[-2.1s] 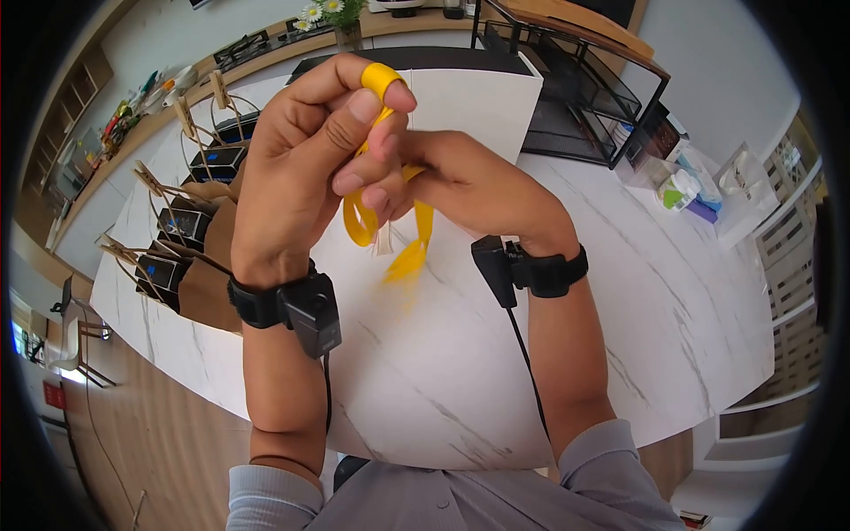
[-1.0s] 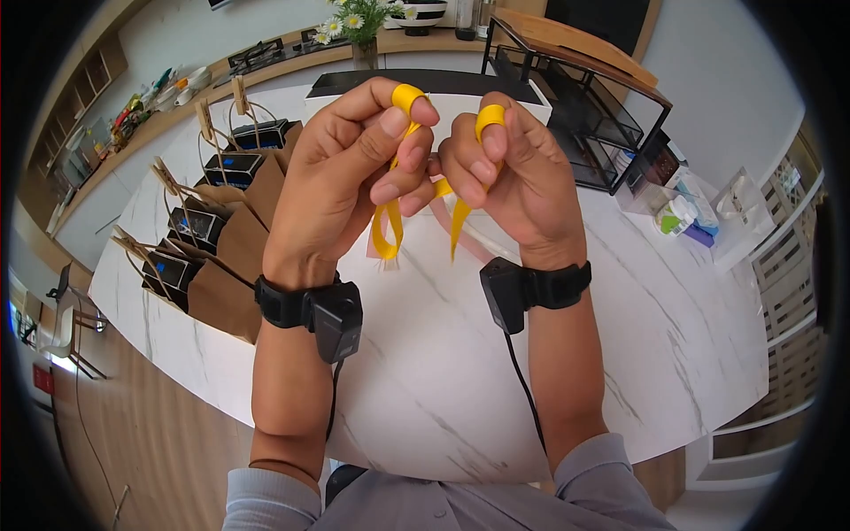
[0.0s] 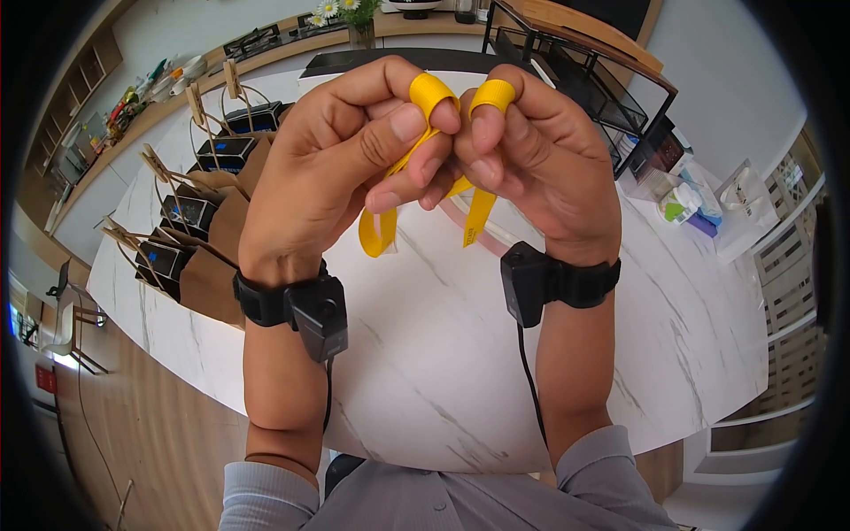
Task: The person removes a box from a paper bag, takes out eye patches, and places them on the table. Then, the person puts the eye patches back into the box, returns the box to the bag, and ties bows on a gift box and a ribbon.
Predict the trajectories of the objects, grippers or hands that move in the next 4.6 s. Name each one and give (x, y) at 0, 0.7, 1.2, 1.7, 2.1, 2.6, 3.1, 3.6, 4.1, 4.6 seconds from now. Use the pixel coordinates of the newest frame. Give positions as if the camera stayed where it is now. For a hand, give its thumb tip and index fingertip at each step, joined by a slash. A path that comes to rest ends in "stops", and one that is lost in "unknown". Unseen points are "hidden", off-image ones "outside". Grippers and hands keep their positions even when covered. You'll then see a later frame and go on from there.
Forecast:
yellow printed ribbon: (436, 149) (429, 154) (430, 142) (429, 150) (432, 142) (438, 136) (440, 139) (432, 133) (438, 134) (442, 131)
left hand: (421, 94)/(446, 113) (398, 118)/(431, 136) (390, 93)/(422, 110) (394, 110)/(419, 115) (404, 123)/(433, 122) (410, 108)/(444, 100) (417, 79)/(451, 98) (401, 69)/(442, 97) (411, 90)/(440, 85) (421, 90)/(444, 108)
right hand: (524, 104)/(476, 142) (483, 142)/(457, 159) (480, 110)/(447, 123) (477, 117)/(450, 129) (479, 120)/(448, 131) (492, 104)/(461, 115) (477, 96)/(452, 104) (480, 89)/(458, 95) (482, 93)/(445, 72) (466, 107)/(425, 84)

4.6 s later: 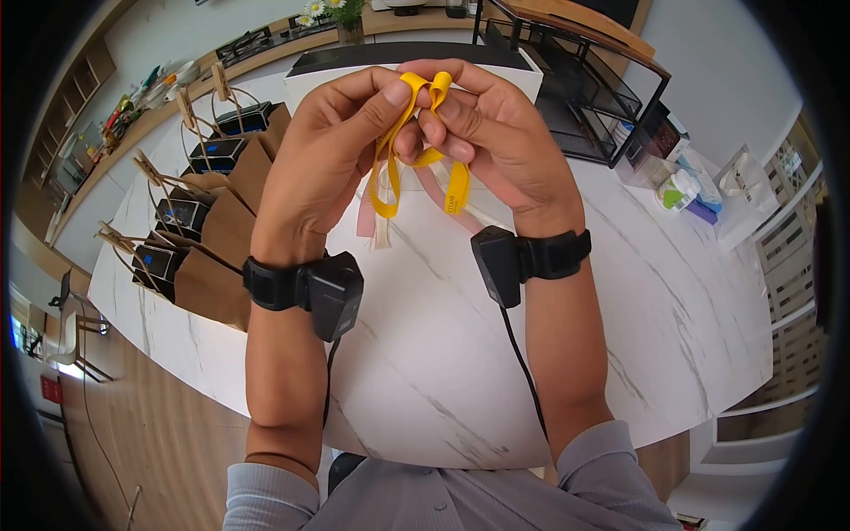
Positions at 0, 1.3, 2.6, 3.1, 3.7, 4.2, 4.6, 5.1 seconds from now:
yellow printed ribbon: (422, 119) (429, 119) (405, 106) (421, 95) (447, 118) (435, 115) (441, 93) (436, 78)
left hand: (399, 79)/(423, 96) (421, 102)/(415, 59) (383, 67)/(372, 62) (424, 105)/(432, 66) (422, 119)/(440, 86) (408, 117)/(400, 108) (444, 113)/(431, 88) (428, 95)/(418, 68)
right hand: (444, 93)/(404, 73) (415, 97)/(420, 89) (400, 115)/(399, 97) (453, 87)/(442, 75) (460, 113)/(451, 115) (440, 105)/(430, 111) (454, 88)/(442, 89) (455, 87)/(444, 72)

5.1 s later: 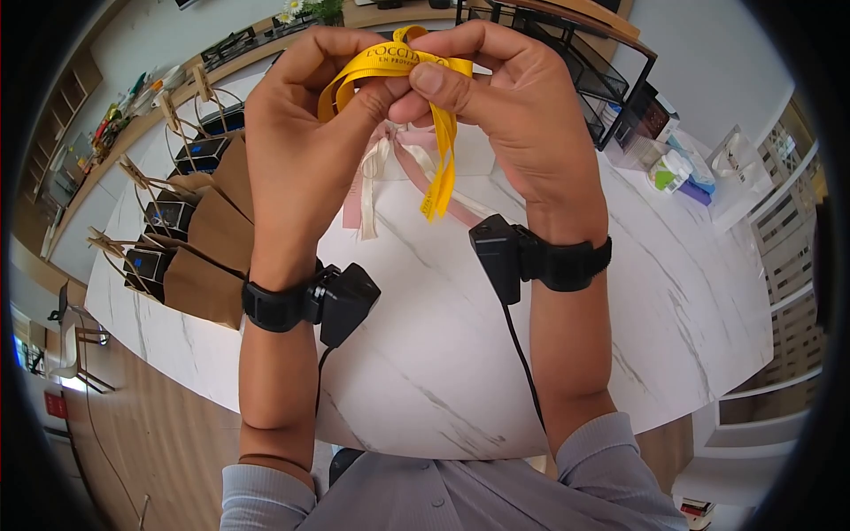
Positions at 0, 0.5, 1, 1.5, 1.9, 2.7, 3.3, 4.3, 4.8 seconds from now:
yellow printed ribbon: (402, 60) (389, 58) (398, 28) (382, 52) (403, 107) (405, 95) (396, 107) (364, 88) (357, 89)
left hand: (396, 78)/(385, 52) (336, 77)/(326, 40) (297, 66)/(289, 53) (347, 62)/(349, 49) (365, 80)/(376, 81) (408, 103)/(392, 68) (400, 88)/(401, 92) (367, 75)/(359, 74) (372, 83)/(372, 78)
right hand: (421, 67)/(411, 54) (458, 35)/(393, 29) (508, 41)/(490, 22) (461, 38)/(437, 27) (456, 57)/(457, 31) (426, 61)/(424, 61) (409, 75)/(413, 72) (367, 119)/(386, 82) (391, 95)/(400, 102)

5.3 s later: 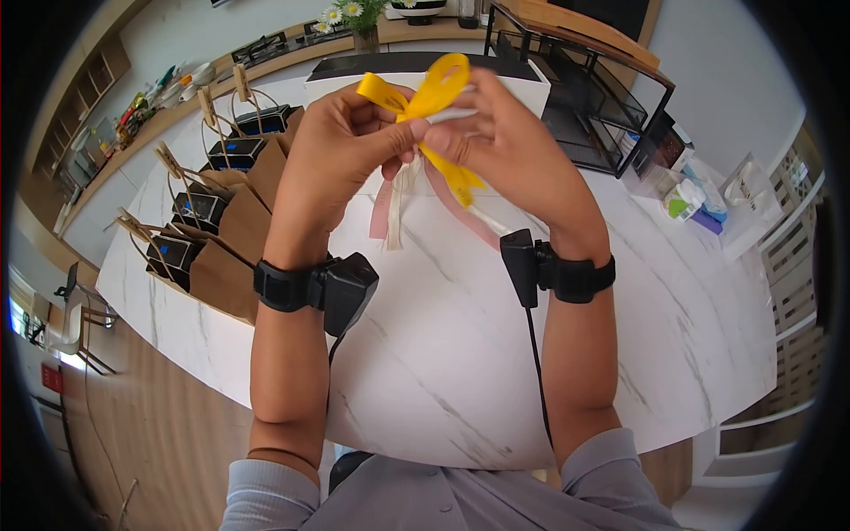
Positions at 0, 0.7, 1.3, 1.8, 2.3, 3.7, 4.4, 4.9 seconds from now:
yellow printed ribbon: (414, 113) (433, 103) (420, 129) (417, 121) (426, 121) (400, 150) (427, 188) (430, 189)
left hand: (422, 120)/(415, 106) (412, 95)/(400, 87) (437, 117)/(428, 120) (429, 108)/(425, 111) (440, 117)/(434, 116) (421, 144)/(430, 148) (431, 164)/(444, 183) (436, 175)/(451, 195)
right hand: (425, 145)/(430, 105) (462, 94)/(469, 87) (448, 100)/(448, 103) (448, 90)/(449, 97) (452, 95)/(457, 106) (429, 135)/(430, 129) (419, 151)/(425, 142) (413, 140)/(424, 149)

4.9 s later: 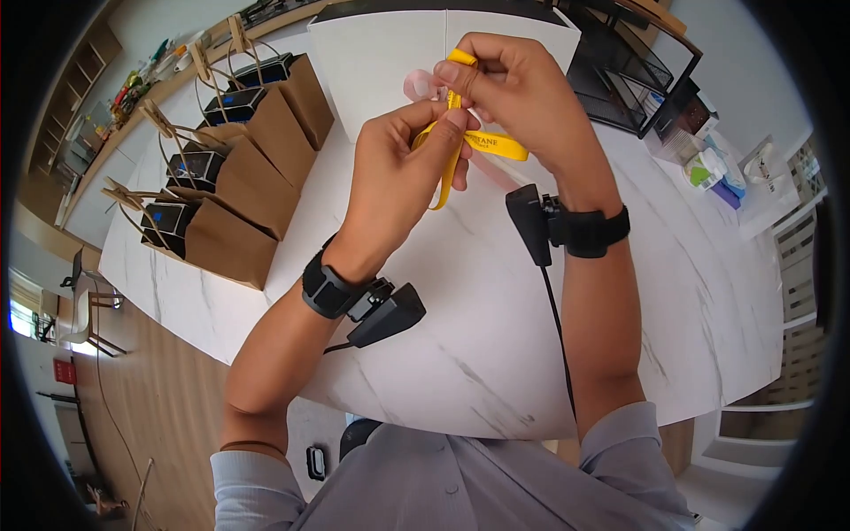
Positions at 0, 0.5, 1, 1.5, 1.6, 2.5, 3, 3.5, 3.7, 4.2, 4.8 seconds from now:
yellow printed ribbon: (457, 130) (431, 132) (419, 130) (399, 138) (402, 136) (384, 142) (360, 154) (367, 157) (368, 158) (377, 167) (373, 157)
left hand: (465, 114)/(480, 137) (439, 133)/(449, 154) (431, 116)/(438, 147) (409, 130)/(420, 131) (412, 131)/(422, 129) (374, 142)/(375, 130) (367, 160)/(361, 152) (366, 161)/(358, 147) (365, 161)/(355, 151) (383, 173)/(382, 152) (355, 155)/(373, 154)
right hand: (438, 75)/(448, 87) (454, 116)/(449, 99) (456, 118)/(460, 116) (445, 100)/(454, 103) (429, 93)/(439, 104) (395, 150)/(406, 152) (388, 166)/(395, 171) (394, 178)/(407, 173) (376, 146)/(394, 141) (386, 137)/(389, 126) (387, 137)/(386, 124)

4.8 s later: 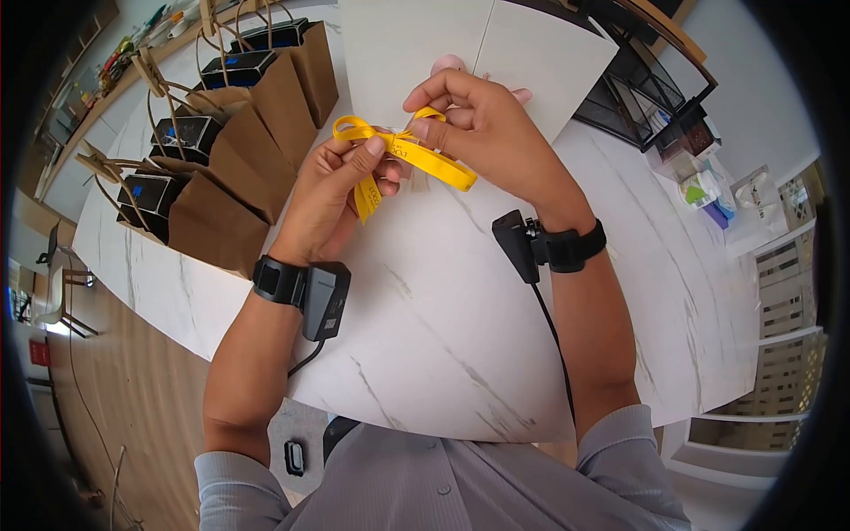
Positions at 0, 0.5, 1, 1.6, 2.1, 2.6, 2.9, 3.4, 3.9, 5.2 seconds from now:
yellow printed ribbon: (396, 141) (403, 148) (403, 151) (412, 155) (413, 156) (413, 156) (407, 159) (402, 162) (404, 175) (449, 107)
left hand: (377, 136)/(394, 138) (393, 157)/(403, 147) (397, 155)/(400, 158) (408, 160)/(406, 143) (392, 152)/(393, 149) (389, 149)/(388, 143) (396, 155)/(384, 148) (392, 153)/(384, 149) (394, 158)/(390, 154) (427, 65)/(443, 56)
right hand: (417, 122)/(414, 107) (403, 161)/(410, 132) (402, 166)/(406, 152) (421, 162)/(416, 134) (423, 136)/(424, 114) (427, 130)/(420, 111) (413, 140)/(409, 115) (415, 133)/(412, 115) (410, 149)/(410, 135) (475, 58)/(469, 75)

